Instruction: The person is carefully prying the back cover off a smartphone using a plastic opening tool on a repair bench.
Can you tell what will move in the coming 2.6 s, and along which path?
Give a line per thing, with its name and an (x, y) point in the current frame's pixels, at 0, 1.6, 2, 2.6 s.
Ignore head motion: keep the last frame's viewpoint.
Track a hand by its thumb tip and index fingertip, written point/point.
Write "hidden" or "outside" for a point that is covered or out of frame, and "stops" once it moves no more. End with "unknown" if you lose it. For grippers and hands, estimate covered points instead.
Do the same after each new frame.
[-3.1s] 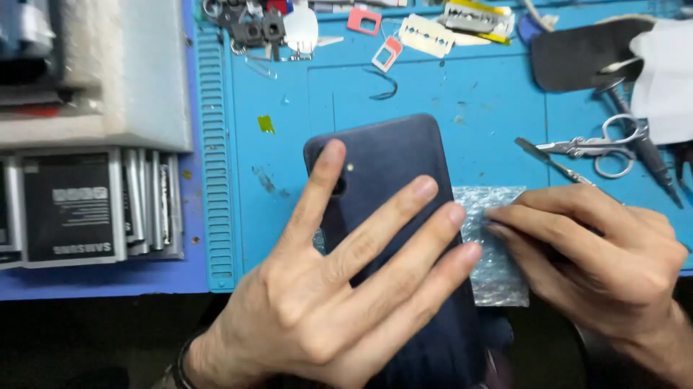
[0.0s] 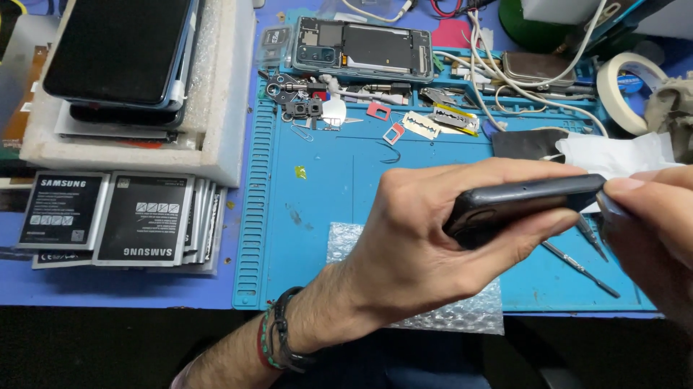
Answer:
small blue plastic opening pick: (607, 202) (611, 188) (609, 191) (605, 199)
left hand: (566, 227)/(573, 176) (560, 215)/(563, 171) (566, 222)/(565, 170) (563, 222)/(565, 176)
right hand: (621, 236)/(617, 184) (611, 175)/(610, 190) unknown

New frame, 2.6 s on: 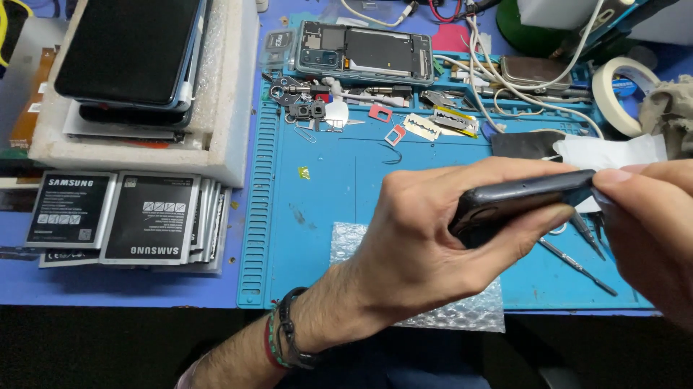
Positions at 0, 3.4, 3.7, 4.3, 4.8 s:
dark navy smartphone: (518, 205) (520, 203) (572, 192) (437, 251) (441, 245)
small blue plastic opening pick: (601, 198) (549, 178) (641, 218) (522, 265) (538, 268)
left hand: (561, 218)/(563, 173) (555, 219)/(519, 216) (534, 253)/(527, 174) (443, 239)/(462, 203) (491, 258)/(464, 224)
right hand: (615, 241)/(604, 183) (562, 181)/(553, 154) (635, 209)/(630, 198) (522, 260)/(526, 251) (537, 275)/(533, 253)

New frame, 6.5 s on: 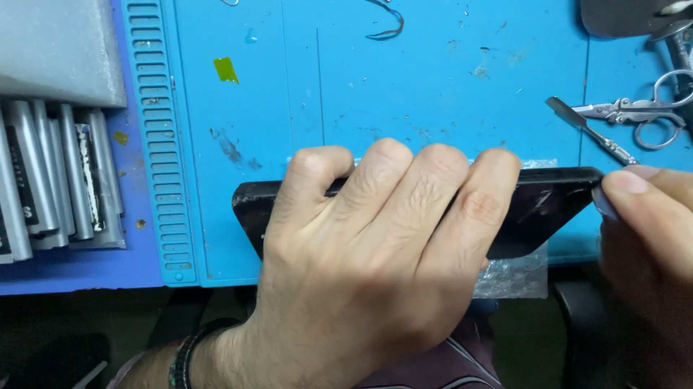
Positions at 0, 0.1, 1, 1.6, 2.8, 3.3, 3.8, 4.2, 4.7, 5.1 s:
dark navy smartphone: (417, 218) (414, 216) (410, 215) (403, 215) (407, 218) (413, 214) (398, 208) (413, 209) (428, 219) (419, 216)
small blue plastic opening pick: (603, 202) (603, 199) (587, 194) (575, 195) (603, 192) (592, 188) (593, 178) (593, 175) (641, 202) outside
left hand: (480, 170)/(488, 159) (462, 163)/(481, 164) (459, 170)/(477, 166) (476, 168)/(482, 152) (467, 159)/(481, 160) (467, 158)/(482, 159) (461, 148)/(475, 150) (511, 175)/(485, 147) (560, 234)/(497, 151) (572, 263)/(489, 147)
right hand: (611, 227)/(620, 180) (614, 231)/(618, 181) (598, 207)/(605, 167) (592, 213)/(586, 169) (606, 215)/(607, 164) (605, 211)/(594, 161) unknown

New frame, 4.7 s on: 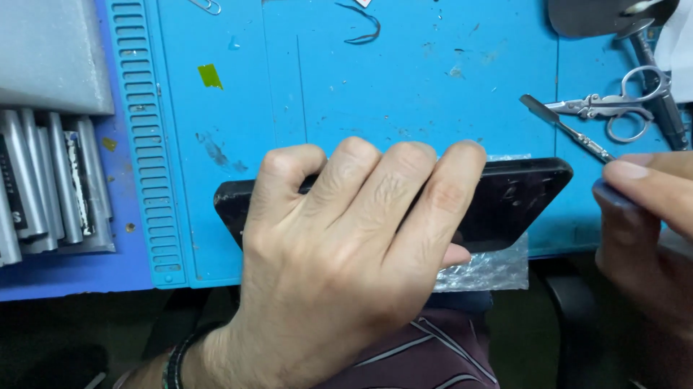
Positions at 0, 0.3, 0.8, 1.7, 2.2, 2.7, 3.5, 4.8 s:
dark navy smartphone: (394, 213) (389, 211) (387, 213) (390, 238) (383, 239) (376, 237) (349, 234) (337, 228)
small blue plastic opening pick: (613, 196) (663, 176) (631, 187) (566, 209) (570, 210) (572, 194) (578, 192) hidden
left hand: (505, 221)/(458, 149) (528, 250)/(452, 145) (471, 265)/(441, 142) (441, 205)/(462, 180) (461, 189)/(453, 182) (460, 288)/(374, 176) (367, 296)/(375, 177) (385, 276)/(357, 166)
right hand: (603, 228)/(610, 175) (622, 189)/(583, 158) (617, 166)/(615, 116) (592, 237)/(574, 191) (589, 240)/(576, 184) (588, 221)/(574, 163) (602, 219)/(574, 168) unknown

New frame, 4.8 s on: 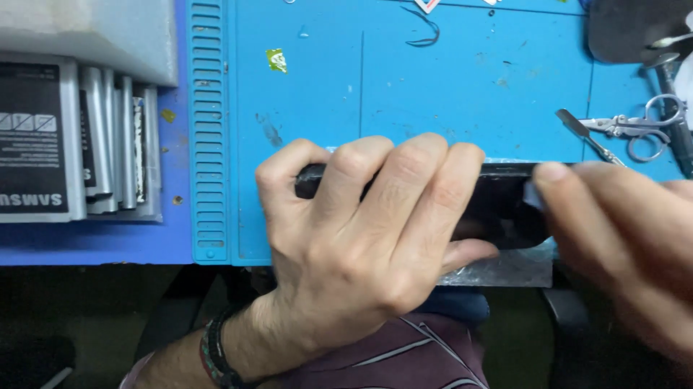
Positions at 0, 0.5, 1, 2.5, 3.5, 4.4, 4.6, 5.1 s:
dark navy smartphone: (448, 205) (455, 211) (459, 209) (443, 213) (410, 219) (443, 192) (434, 187) (422, 189)
small blue plastic opening pick: hidden (564, 192) (608, 198) (568, 185) (505, 192) (501, 164) (507, 173) (504, 168)
left hand: (522, 243)/(459, 153) (529, 237)/(471, 157) (532, 236)/(470, 158) (494, 207)/(463, 130) (473, 228)/(401, 181) (470, 275)/(420, 125) (483, 255)/(409, 131) (470, 252)/(403, 123)

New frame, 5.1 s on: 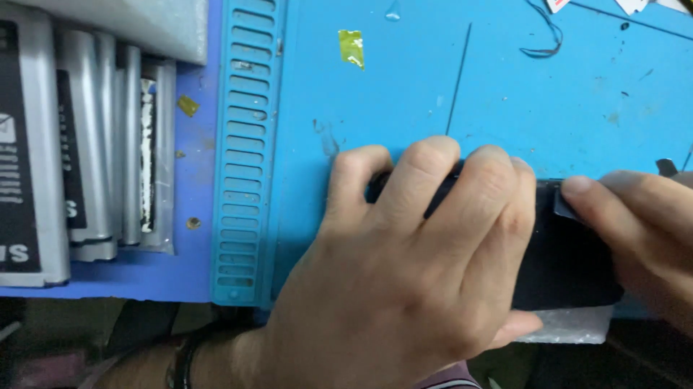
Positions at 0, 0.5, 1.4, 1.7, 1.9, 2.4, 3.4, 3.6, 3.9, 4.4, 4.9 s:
dark navy smartphone: (498, 240) (494, 240) (498, 241) (500, 243) (497, 244) (496, 242) (505, 247) (499, 246) (505, 246) (540, 263) outside
small blue plastic opening pick: (564, 205) (571, 197) (586, 194) (581, 206) (577, 201) (552, 199) (575, 207) (557, 204) (558, 200) (650, 212) (677, 286)
left hand: (534, 313)/(511, 168) (539, 274)/(494, 185) (548, 276)/(494, 175) (557, 284)/(497, 179) (545, 291)/(494, 184) (540, 319)/(493, 187) (554, 323)/(517, 169) (557, 323)/(518, 170) (564, 331)/(520, 173) (599, 360)/(563, 186) outside
right hand: (607, 236)/(586, 185) (602, 223)/(593, 180) (603, 230)/(594, 168) (590, 222)/(587, 181) (591, 231)/(588, 182) (587, 225)/(570, 179) (600, 230)/(574, 189) (602, 225)/(585, 188) (601, 217)/(587, 185) (636, 207)/(625, 211) (647, 280)/(680, 228)

